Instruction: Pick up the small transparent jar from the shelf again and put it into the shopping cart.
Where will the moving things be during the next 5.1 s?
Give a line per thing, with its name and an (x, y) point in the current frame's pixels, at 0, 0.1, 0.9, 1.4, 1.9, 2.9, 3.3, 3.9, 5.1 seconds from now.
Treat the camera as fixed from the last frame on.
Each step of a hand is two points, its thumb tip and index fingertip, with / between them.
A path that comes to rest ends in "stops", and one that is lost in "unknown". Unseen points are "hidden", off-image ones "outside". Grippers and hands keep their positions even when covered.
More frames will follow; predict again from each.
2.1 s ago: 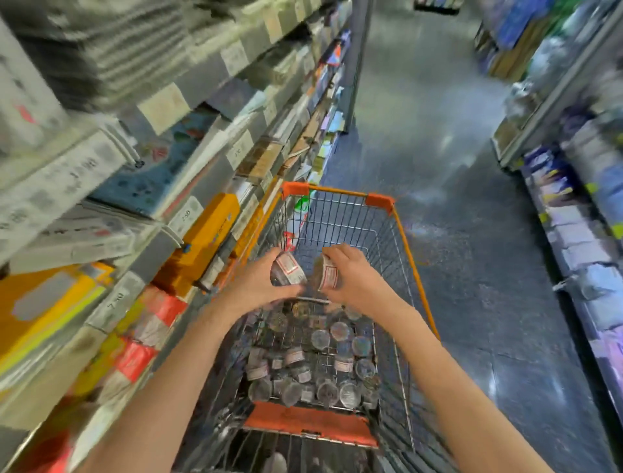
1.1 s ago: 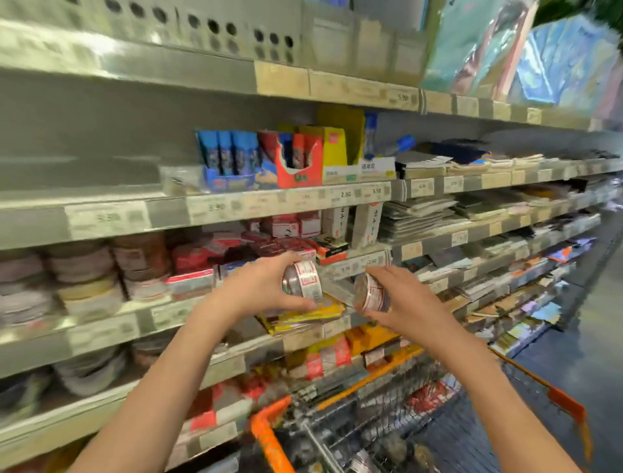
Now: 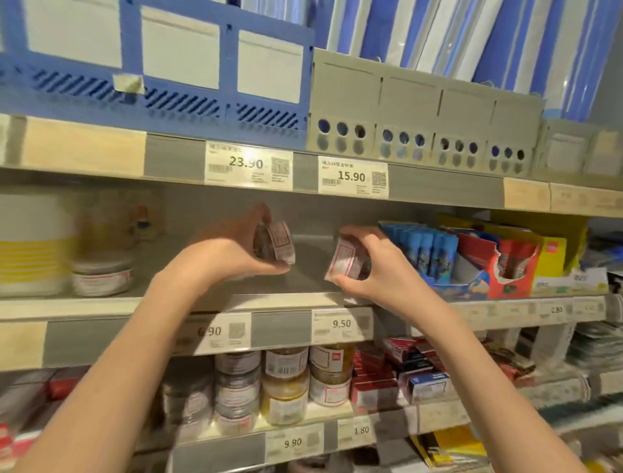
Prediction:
small clear jar of coloured paper clips: (274, 243) (268, 244) (274, 261) (290, 263) (306, 270) (307, 271) (307, 270) (286, 268) (286, 268)
small clear jar of coloured paper clips: (348, 260) (342, 262) (337, 270) (346, 275) (346, 275) (346, 276) (347, 275) (325, 276) (196, 274)
small clear jar of coloured paper clips: hidden hidden hidden hidden (265, 260) (247, 264) stops
left hand: (295, 268)/(276, 229) (285, 268)/(270, 229) (273, 276)/(297, 233) (289, 269)/(320, 223) (297, 277)/(300, 245) (283, 272)/(291, 242) (328, 280)/(342, 254) (281, 269)/(294, 262) (125, 260)/(148, 237)
right hand: (331, 277)/(340, 235) (326, 274)/(337, 235) (329, 274)/(326, 252) (351, 282)/(343, 255) (354, 277)/(346, 260) (355, 281)/(347, 259) (387, 284)/(379, 260) (334, 277)/(322, 256) (212, 274)/(196, 257)

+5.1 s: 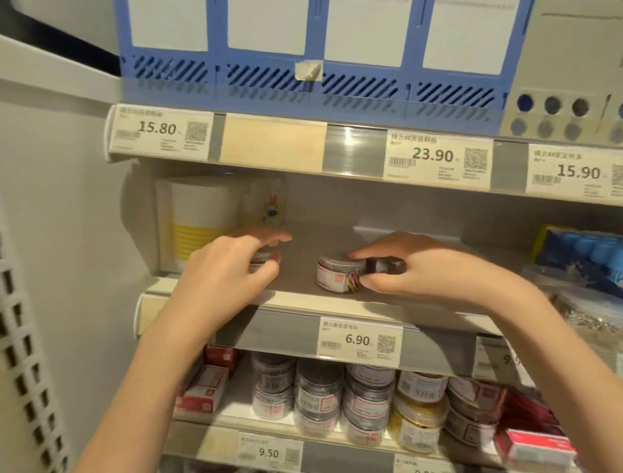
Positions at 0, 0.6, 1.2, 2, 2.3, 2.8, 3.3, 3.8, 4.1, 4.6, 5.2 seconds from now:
small clear jar of coloured paper clips: (340, 274) (283, 250) (274, 241) stops
small clear jar of coloured paper clips: (387, 266) (387, 266) (382, 260) (354, 258) (358, 261) (354, 268) (336, 260) (299, 243) (293, 239) (290, 238) (287, 236)
left hand: (278, 254)/(296, 231) (253, 253)/(252, 236) (255, 253)/(251, 242) (256, 259)/(259, 228) (257, 261)/(255, 237) (263, 261)/(275, 227) (262, 254)/(270, 223) (259, 252)/(259, 229) (258, 251)/(260, 220) (259, 254)/(258, 227) (262, 256)/(268, 221)
right hand: (357, 277)/(338, 256) (310, 258)/(278, 232) (371, 277)/(348, 242) (352, 276)/(351, 241) (351, 282)/(337, 231) (348, 286)/(349, 250) (349, 288)/(331, 237) (309, 256)/(294, 223) (306, 250)/(300, 221) (309, 254)/(286, 224) (391, 268)/(372, 227)

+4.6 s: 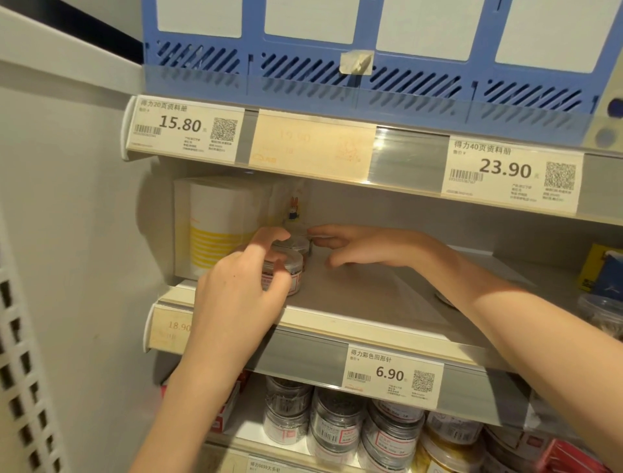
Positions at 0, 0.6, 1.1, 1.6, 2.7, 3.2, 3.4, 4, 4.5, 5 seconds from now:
small clear jar of coloured paper clips: (461, 298) (461, 298) (471, 290) (399, 259) (366, 267) (333, 216) (310, 215) (298, 216) stops
left hand: (282, 266)/(281, 235) (287, 271)/(293, 229) (286, 268)/(280, 244) (284, 267)/(273, 262) (283, 268)/(273, 287) (282, 265)/(284, 245) (282, 267)/(286, 244) (279, 270)/(279, 268) (334, 263)/(337, 227) (551, 375)/(530, 314)
right hand: (332, 264)/(309, 230) (428, 291)/(408, 242) (460, 313)/(435, 257) (400, 283)/(382, 235) (381, 278)/(351, 243) (338, 228)/(329, 204) (317, 228)/(309, 200) (300, 227)/(295, 199) (339, 251)/(339, 211) (586, 391)/(576, 308)

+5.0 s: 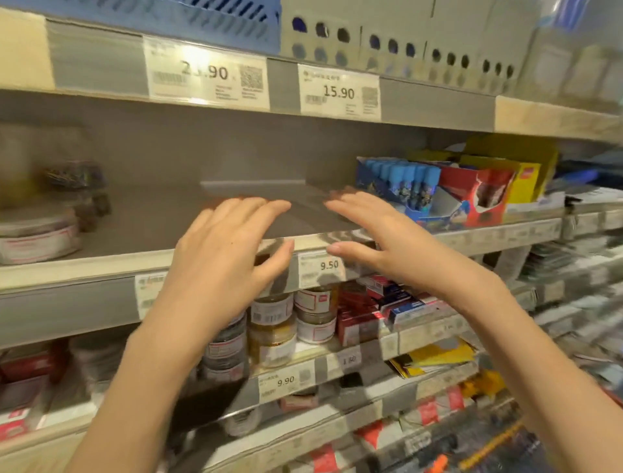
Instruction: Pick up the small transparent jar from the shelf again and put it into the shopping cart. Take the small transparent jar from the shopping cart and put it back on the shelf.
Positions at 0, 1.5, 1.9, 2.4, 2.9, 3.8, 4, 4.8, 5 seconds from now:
left hand: (291, 239)/(287, 205) outside outside outside outside outside outside outside outside
right hand: (323, 245)/(319, 194) outside outside outside outside outside outside outside outside

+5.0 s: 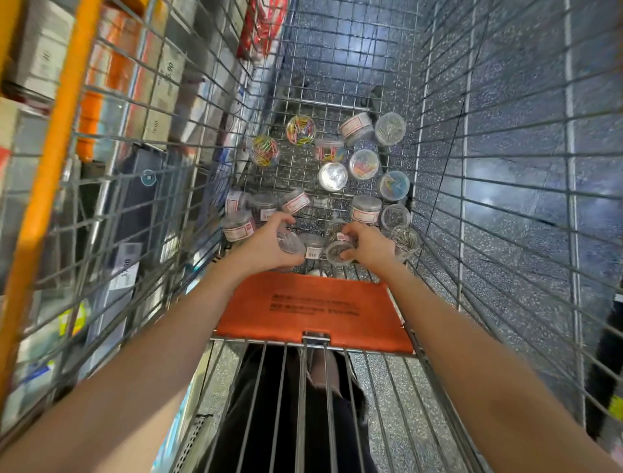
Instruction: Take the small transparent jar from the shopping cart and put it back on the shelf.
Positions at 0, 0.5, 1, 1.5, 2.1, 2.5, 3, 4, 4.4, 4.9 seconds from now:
small clear jar of silver paper clips: (290, 243) (293, 249) (299, 263) (292, 276) (283, 274) (278, 272) (278, 273) hidden hidden hidden
small clear jar with red and white label: (340, 252) (334, 242) (321, 235) (305, 246) (292, 245) (288, 242) (289, 245) (233, 122) hidden hidden
small clear jar of silver paper clips: hidden hidden hidden hidden (339, 234) (338, 233) (339, 225) (438, 104) hidden hidden
left hand: (305, 257)/(296, 224) (323, 274)/(310, 220) (341, 282)/(309, 212) (324, 264)/(310, 232) (306, 258)/(296, 230) (302, 255)/(293, 229) (303, 256)/(294, 232) (288, 204)/(279, 14) unknown
right hand: (340, 255)/(342, 231) (333, 249)/(338, 224) (314, 252)/(320, 222) (320, 257)/(314, 236) (335, 249)/(340, 220) (332, 245)/(342, 218) (327, 237)/(346, 211) (403, 153)/outside unknown

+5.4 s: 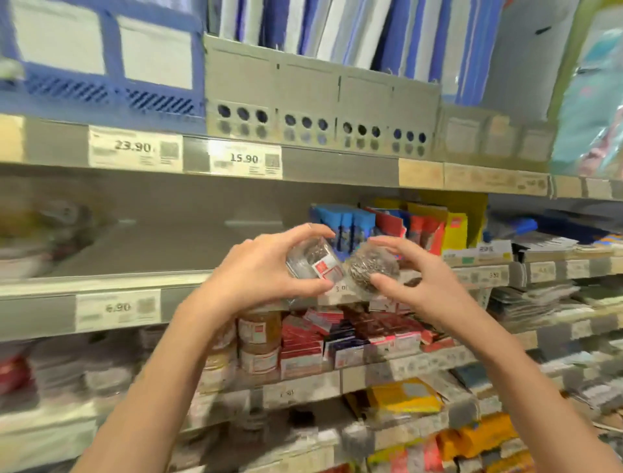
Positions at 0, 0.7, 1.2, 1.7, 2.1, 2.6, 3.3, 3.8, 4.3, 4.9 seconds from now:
small clear jar of silver paper clips: hidden (156, 259) (166, 257) (154, 246) (156, 261) (156, 261) (156, 261) (156, 261) hidden hidden
small clear jar with red and white label: (314, 261) (184, 235) (195, 242) (202, 235) (204, 238) (205, 239) (212, 246) (208, 252) stops
small clear jar of silver paper clips: (371, 268) (235, 239) (243, 251) (242, 257) (242, 257) (242, 251) (248, 245) (248, 249) (257, 242) (266, 235)
left hand: (338, 283)/(339, 228) (203, 254)/(208, 224) (209, 264)/(207, 231) (182, 256)/(191, 220) (190, 258)/(200, 210) (214, 248)/(216, 222) (220, 249)/(242, 216) (254, 267)/(261, 233) (262, 258)/(271, 225) (262, 246)/(269, 222)
right hand: (368, 277)/(364, 241) (223, 240)/(244, 223) (234, 249)/(238, 237) (200, 254)/(199, 215) (207, 254)/(201, 219) (233, 260)/(227, 226) (246, 256)/(231, 219) (250, 252)/(248, 223) (305, 260)/(305, 242) (308, 263)/(307, 243)

